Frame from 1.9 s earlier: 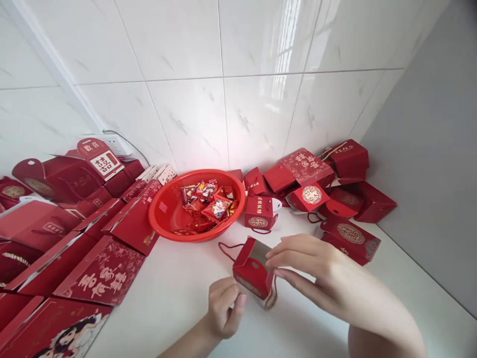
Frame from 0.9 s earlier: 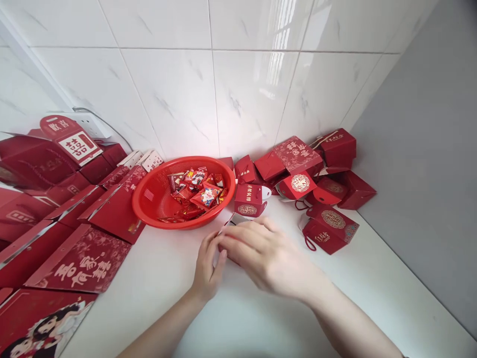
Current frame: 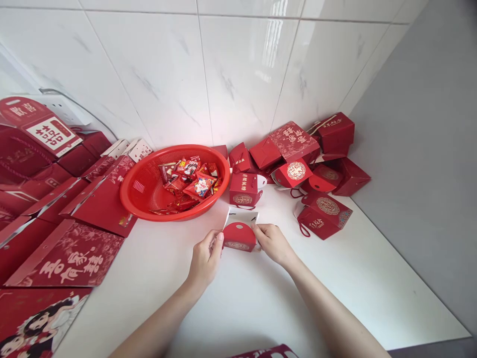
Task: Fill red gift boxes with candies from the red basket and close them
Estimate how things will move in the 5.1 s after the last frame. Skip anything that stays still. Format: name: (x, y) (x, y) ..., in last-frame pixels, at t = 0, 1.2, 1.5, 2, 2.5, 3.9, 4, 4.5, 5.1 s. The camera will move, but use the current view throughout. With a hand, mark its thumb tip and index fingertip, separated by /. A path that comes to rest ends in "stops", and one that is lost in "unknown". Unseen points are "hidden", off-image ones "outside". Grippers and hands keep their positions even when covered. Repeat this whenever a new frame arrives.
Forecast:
small red gift box with cord handles: (240, 231) (225, 247) (224, 246) (229, 265) (228, 246) (223, 233) stops
left hand: (222, 235)/(224, 244) (217, 248)/(228, 236) (229, 263)/(230, 238) (233, 270)/(221, 224) (230, 265)/(226, 234) (170, 146)/(171, 159) (172, 149)/(172, 159) (179, 183)/(169, 180) (177, 175)/(177, 165)
right hand: (251, 225)/(262, 244) (238, 264)/(220, 263) (236, 256)/(225, 255) (240, 235)/(222, 228) (230, 222)/(223, 226) (257, 239)/(248, 243) (257, 239)/(248, 244) (256, 240)/(251, 247) (256, 242)/(251, 247)

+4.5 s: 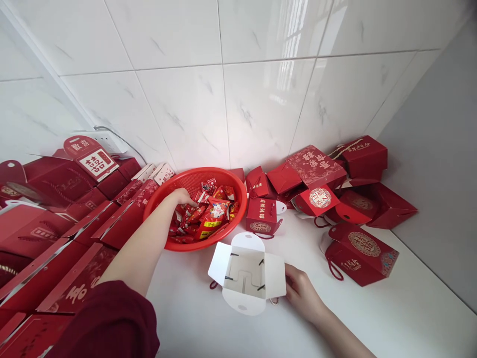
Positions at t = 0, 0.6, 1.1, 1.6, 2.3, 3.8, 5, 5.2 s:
small red gift box with cord handles: (246, 273) (246, 272) (246, 270) (249, 268) (248, 284) (254, 283) (253, 288) (253, 291)
red candy packet with black lettering: hidden hidden (196, 188) (234, 251) (242, 293) stops
left hand: (199, 203)/(190, 201) (198, 196)/(198, 186) (196, 197)/(194, 186) (240, 249)/(237, 246) (247, 325)/(223, 258) (247, 323)/(239, 256) (247, 331)/(241, 259) (246, 336)/(241, 260)
right hand: (280, 278)/(274, 286) (280, 280)/(274, 286) (282, 281)/(273, 285) (282, 280)/(275, 286) (271, 236)/(259, 235) unknown

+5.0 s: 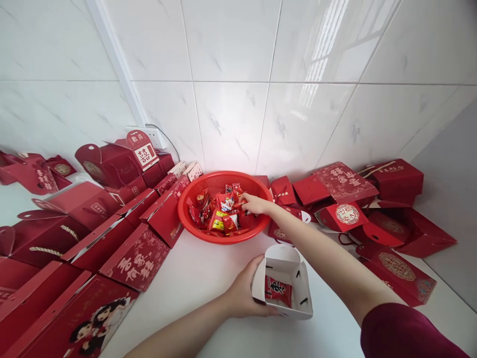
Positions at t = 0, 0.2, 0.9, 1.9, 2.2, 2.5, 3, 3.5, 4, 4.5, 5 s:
small red gift box with cord handles: (284, 283) (284, 286) (284, 283) (284, 284) (285, 285) (285, 285) (285, 286) (275, 262) (279, 265) (278, 272) (277, 276)
red and gold candy packet: hidden hidden hidden hidden hidden hidden (201, 223) (244, 212) (273, 265) (277, 274) (277, 274)
left hand: (278, 322)/(271, 256) (278, 326)/(270, 256) (276, 325)/(269, 255) (277, 325)/(270, 255) (277, 324)/(269, 255) (276, 325)/(268, 256) (276, 324)/(269, 255) (274, 293)/(259, 244) (276, 292)/(263, 245) (265, 290)/(264, 249) (239, 212)/(233, 192)
right hand: (238, 206)/(240, 203) (237, 196)/(240, 198) (234, 204)/(228, 204) (207, 228)/(210, 227) (203, 221)/(199, 210) (197, 229)/(202, 229) (186, 220)/(190, 226) (244, 218)/(244, 215) (297, 272)/(284, 255) (306, 295)/(299, 286) (303, 303)/(300, 293)

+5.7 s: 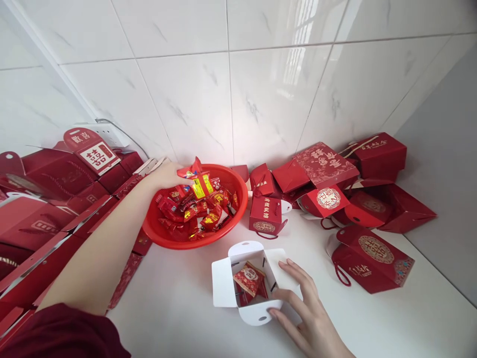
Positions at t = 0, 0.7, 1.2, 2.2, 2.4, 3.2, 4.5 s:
small red gift box with cord handles: (250, 281) (252, 281) (252, 279) (259, 277) (259, 278) (259, 301) (248, 316)
left hand: (194, 183)/(187, 177) (210, 210)/(209, 207) (210, 201)/(209, 195) (224, 281)/(219, 247) (249, 315)/(244, 267) (252, 324)/(249, 274) (248, 327)/(249, 281)
right hand: (277, 308)/(273, 296) (279, 309)/(274, 298) (278, 307)/(277, 298) (290, 305)/(295, 267) (271, 330)/(275, 277) (272, 304)/(270, 270) (264, 278)/(267, 289)

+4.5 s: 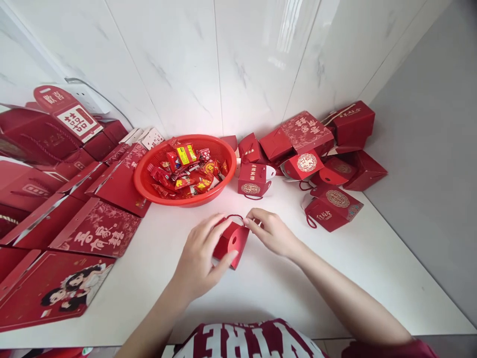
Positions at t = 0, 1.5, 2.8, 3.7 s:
small red gift box with cord handles: (232, 244) (230, 240) (226, 241) (221, 233)
left hand: (232, 250)/(233, 219) (227, 251)/(240, 236) (215, 241)/(221, 222) (226, 233)/(219, 211)
right hand: (245, 218)/(247, 228) (241, 239)/(251, 252) (247, 229)/(253, 249) (226, 289)/(226, 292)

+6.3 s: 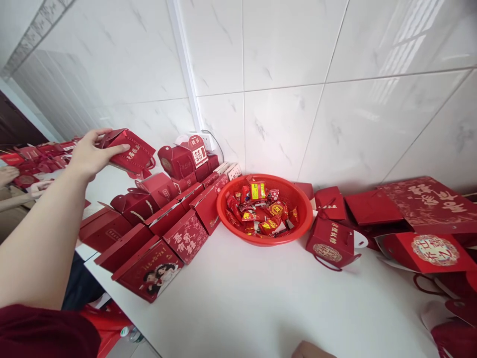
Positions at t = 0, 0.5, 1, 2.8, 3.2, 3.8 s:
small red gift box with cord handles: hidden hidden (222, 267) (160, 179) (134, 176) (143, 173)

